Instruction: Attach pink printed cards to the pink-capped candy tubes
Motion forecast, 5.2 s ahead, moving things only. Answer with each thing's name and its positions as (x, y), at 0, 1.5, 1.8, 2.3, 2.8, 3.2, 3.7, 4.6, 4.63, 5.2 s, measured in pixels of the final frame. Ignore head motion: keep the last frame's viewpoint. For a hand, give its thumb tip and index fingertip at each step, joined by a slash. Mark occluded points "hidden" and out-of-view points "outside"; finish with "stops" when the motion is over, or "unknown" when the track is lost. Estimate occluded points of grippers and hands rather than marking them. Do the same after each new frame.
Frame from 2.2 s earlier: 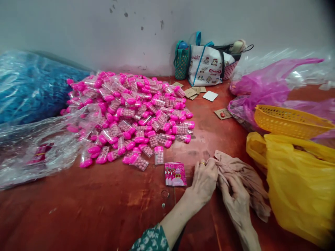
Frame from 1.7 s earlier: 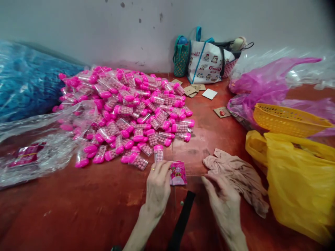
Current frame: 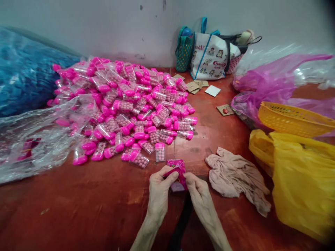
pink printed label sleeve: (174, 173) (167, 174) (167, 174) (165, 172) (164, 174) (162, 180) (163, 179) (159, 180) (159, 180) (159, 175)
left hand: (179, 172)/(180, 174) (169, 172)/(168, 174) (170, 171)/(170, 170) (170, 170)/(166, 174) (164, 174)/(158, 169) (161, 173)/(160, 177) (153, 163)/(163, 173) (154, 165)/(157, 173) (153, 165)/(156, 173) (153, 164)/(154, 168)
right hand: (183, 179)/(179, 186) (170, 183)/(170, 190) (172, 180)/(172, 191) (169, 181)/(167, 191) (172, 179)/(171, 192) (169, 183)/(170, 194) (170, 179)/(173, 194) (165, 185)/(166, 185) (163, 187)/(166, 182) (170, 177)/(170, 190)

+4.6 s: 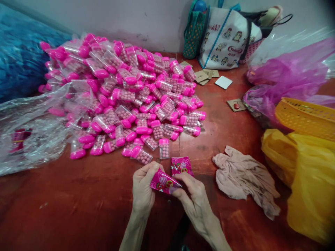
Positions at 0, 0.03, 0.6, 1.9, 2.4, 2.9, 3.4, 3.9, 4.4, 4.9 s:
pink printed label sleeve: (165, 183) (164, 182) (165, 176) (129, 173) (136, 171) (141, 173) (140, 166) (142, 166) (142, 161) (141, 160)
pink-capped candy tube: (164, 149) (164, 149) (164, 149) (164, 150) (158, 176) (162, 180) (162, 177) (161, 177) (160, 176) (159, 173)
left hand: (159, 165)/(161, 173) (158, 164)/(160, 173) (157, 164)/(159, 168) (120, 167)/(122, 167) (131, 167)/(132, 166) (137, 166)/(137, 166) (143, 165)/(138, 158) (149, 163)/(145, 157) (149, 163)/(152, 160) (150, 166)/(151, 164)
right hand: (171, 188)/(172, 186) (168, 190)/(171, 182) (176, 178)/(176, 191) (162, 156)/(166, 145) (156, 188)/(156, 170) (158, 187)/(155, 171) (159, 185)/(157, 164) (161, 184)/(159, 164) (157, 184)/(156, 163) (159, 182)/(158, 159)

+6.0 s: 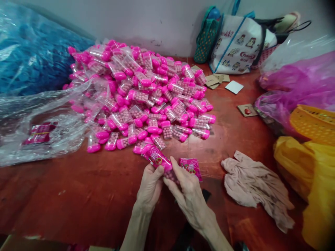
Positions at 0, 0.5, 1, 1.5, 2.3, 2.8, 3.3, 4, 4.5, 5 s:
pink printed label sleeve: (155, 158) (154, 156) (162, 158) (167, 162) (171, 164) (87, 211) hidden hidden hidden hidden
pink-capped candy tube: (168, 169) (163, 169) (164, 164) (168, 164) (171, 166) (88, 211) hidden hidden hidden hidden
left hand: (165, 167)/(165, 163) (159, 163)/(163, 163) (168, 167)/(170, 168) (172, 171)/(177, 173) (176, 175)/(182, 174) (121, 202)/(128, 199) unknown
right hand: (169, 180)/(171, 158) (167, 182)/(171, 166) (168, 179)/(167, 183) (168, 178)/(168, 173) (170, 179)/(172, 184) (199, 190)/(199, 185) (243, 180)/(239, 181) (199, 172)/(197, 179) (209, 171)/(203, 176) (190, 180)/(186, 178)

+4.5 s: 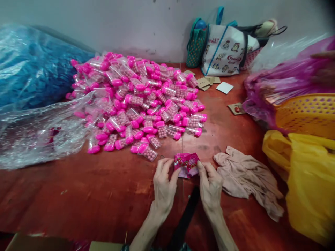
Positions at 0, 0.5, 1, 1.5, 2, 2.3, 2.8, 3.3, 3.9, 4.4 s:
pink printed label sleeve: (186, 162) (181, 167) (177, 167) (177, 166) (176, 160) (176, 161) (173, 163) (169, 171) (127, 163) (133, 160)
pink-capped candy tube: (148, 152) (148, 152) (148, 152) (148, 152) (148, 152) (148, 152) (148, 152) (148, 152) (146, 150) (156, 160)
left hand: (178, 169)/(177, 160) (178, 165)/(179, 169) (177, 165)/(176, 168) (176, 163)/(176, 164) (174, 163)/(168, 155) (175, 164)/(169, 159) (167, 161)/(169, 162) (164, 158)/(166, 163) (117, 156)/(117, 160) (121, 154)/(123, 156)
right hand: (200, 164)/(195, 170) (182, 173)/(178, 172) (179, 171)/(176, 176) (179, 170)/(178, 169) (182, 165)/(178, 176) (183, 164)/(178, 173) (180, 164)/(177, 173) (172, 170)/(171, 172) (148, 154)/(152, 155) (151, 158)/(155, 165)

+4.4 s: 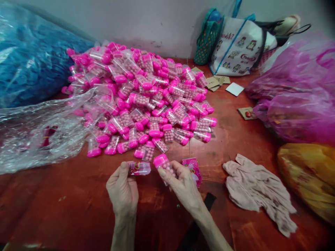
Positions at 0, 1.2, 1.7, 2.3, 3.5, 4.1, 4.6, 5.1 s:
pink printed label sleeve: (139, 168) (144, 160) (147, 157) (152, 158) (157, 153) (170, 156) (172, 153) (179, 156)
left hand: (127, 162)/(129, 164) (152, 159)/(148, 152) (153, 164)/(160, 161) (159, 164)/(165, 163) (166, 162)/(172, 163) (175, 175)/(175, 167) (173, 171)/(170, 162) (176, 173)/(170, 157)
right hand: (161, 169)/(164, 176) (161, 176)/(158, 175) (160, 174)/(159, 171) (159, 177)/(162, 177) (164, 174)/(159, 172) (174, 163)/(168, 164) (173, 165)/(167, 168) (172, 165)/(170, 164)

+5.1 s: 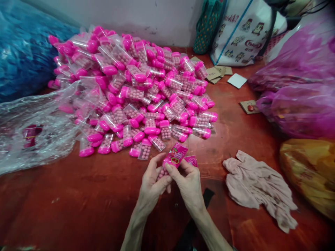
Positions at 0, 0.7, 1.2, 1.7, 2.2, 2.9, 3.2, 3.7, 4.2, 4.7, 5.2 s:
pink printed label sleeve: (176, 155) (180, 159) (180, 157) (185, 160) (189, 159) (191, 161) (188, 160) (181, 154) (188, 157) (191, 159) (197, 164)
pink-capped candy tube: (165, 169) (164, 174) (166, 170) (168, 172) (170, 169) (172, 171) (171, 171) (166, 165) (171, 168) (173, 168) (176, 173)
left hand: (173, 174)/(166, 156) (173, 176)/(167, 156) (170, 170)/(166, 155) (174, 171)/(171, 167) (173, 171)/(173, 170) (177, 173)/(175, 173) (176, 171)/(175, 172) (169, 167)/(168, 159) (174, 170)/(173, 167) (176, 172)/(174, 165) (180, 175)/(177, 173)
right hand: (168, 165)/(167, 164) (167, 167)/(168, 168) (171, 165)/(168, 172) (175, 164)/(174, 160) (174, 163)/(172, 170) (176, 162)/(174, 162) (174, 163)/(171, 162) (174, 163)/(171, 163) (180, 161)/(179, 161) (179, 163)/(178, 161) (183, 162)/(184, 163)

